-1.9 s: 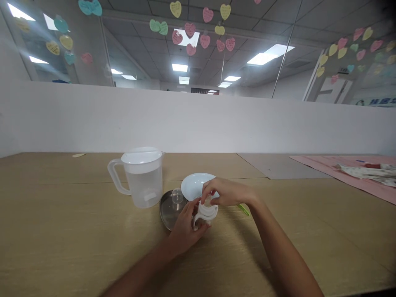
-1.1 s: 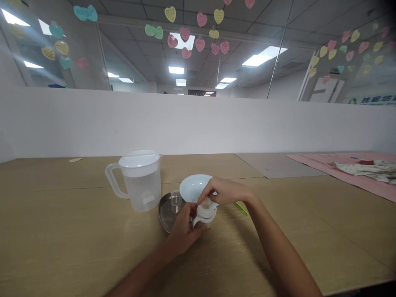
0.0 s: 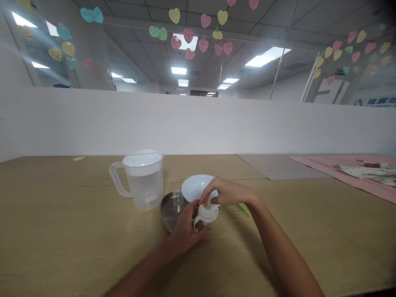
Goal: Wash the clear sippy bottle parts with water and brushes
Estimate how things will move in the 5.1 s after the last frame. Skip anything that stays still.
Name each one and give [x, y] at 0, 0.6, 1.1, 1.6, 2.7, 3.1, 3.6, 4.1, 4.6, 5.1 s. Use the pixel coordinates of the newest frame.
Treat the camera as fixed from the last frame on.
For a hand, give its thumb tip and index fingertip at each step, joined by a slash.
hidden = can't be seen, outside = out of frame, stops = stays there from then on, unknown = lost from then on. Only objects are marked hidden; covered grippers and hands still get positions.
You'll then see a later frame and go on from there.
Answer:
clear dome bottle cap: [178, 199] [178, 199] [178, 199] [178, 199] [178, 199] [178, 199] [176, 198] [172, 197] [193, 191] [208, 195]
left hand: [208, 227]/[202, 203] [208, 226]/[203, 204] [208, 226]/[202, 203] [207, 228]/[204, 203] [206, 227]/[202, 201] [206, 226]/[201, 202] [182, 200]/[178, 188] [175, 197]/[170, 191] [192, 211]/[180, 192] [207, 224]/[202, 205]
right hand: [217, 201]/[200, 207] [219, 200]/[205, 209] [218, 201]/[198, 204] [207, 203]/[201, 198] [202, 219]/[197, 198] [198, 214]/[201, 200] [204, 221]/[204, 204] [197, 202]/[205, 194] [195, 201]/[187, 187] [212, 213]/[205, 194]

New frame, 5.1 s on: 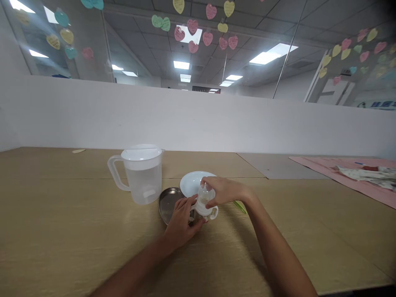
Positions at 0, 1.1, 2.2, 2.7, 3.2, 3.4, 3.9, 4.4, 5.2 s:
clear dome bottle cap: [206, 191] [206, 197] [207, 193] [206, 186] [195, 189] stops
right hand: [209, 209]/[203, 190] [224, 199]/[212, 174] [204, 201]/[200, 189] [209, 193]/[210, 188] [201, 213]/[203, 201] [204, 212]/[203, 202] [205, 213]/[203, 203] [206, 211]/[202, 204] [210, 193]/[197, 193]

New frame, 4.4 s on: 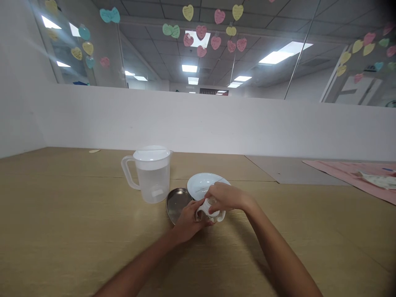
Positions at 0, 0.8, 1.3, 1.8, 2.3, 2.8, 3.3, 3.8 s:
white screw collar ring: [212, 206] [212, 203] [227, 165] [219, 180] [209, 186] [217, 180] [209, 186] [221, 183]
silicone nipple with weighted straw: hidden [212, 197] [229, 160] [220, 175] [213, 184] [220, 177] [219, 182] [219, 186]
left hand: [213, 222]/[210, 202] [214, 224]/[210, 206] [212, 225]/[208, 201] [201, 208]/[206, 200] [200, 208]/[206, 199] [198, 206]/[204, 200] [199, 206]/[204, 198] [201, 209]/[205, 201]
right hand: [213, 212]/[208, 205] [217, 194]/[204, 193] [234, 157]/[233, 152] [221, 170]/[220, 168] [213, 181]/[212, 180] [220, 175]/[218, 173] [202, 191]/[203, 187] [224, 186]/[224, 182]

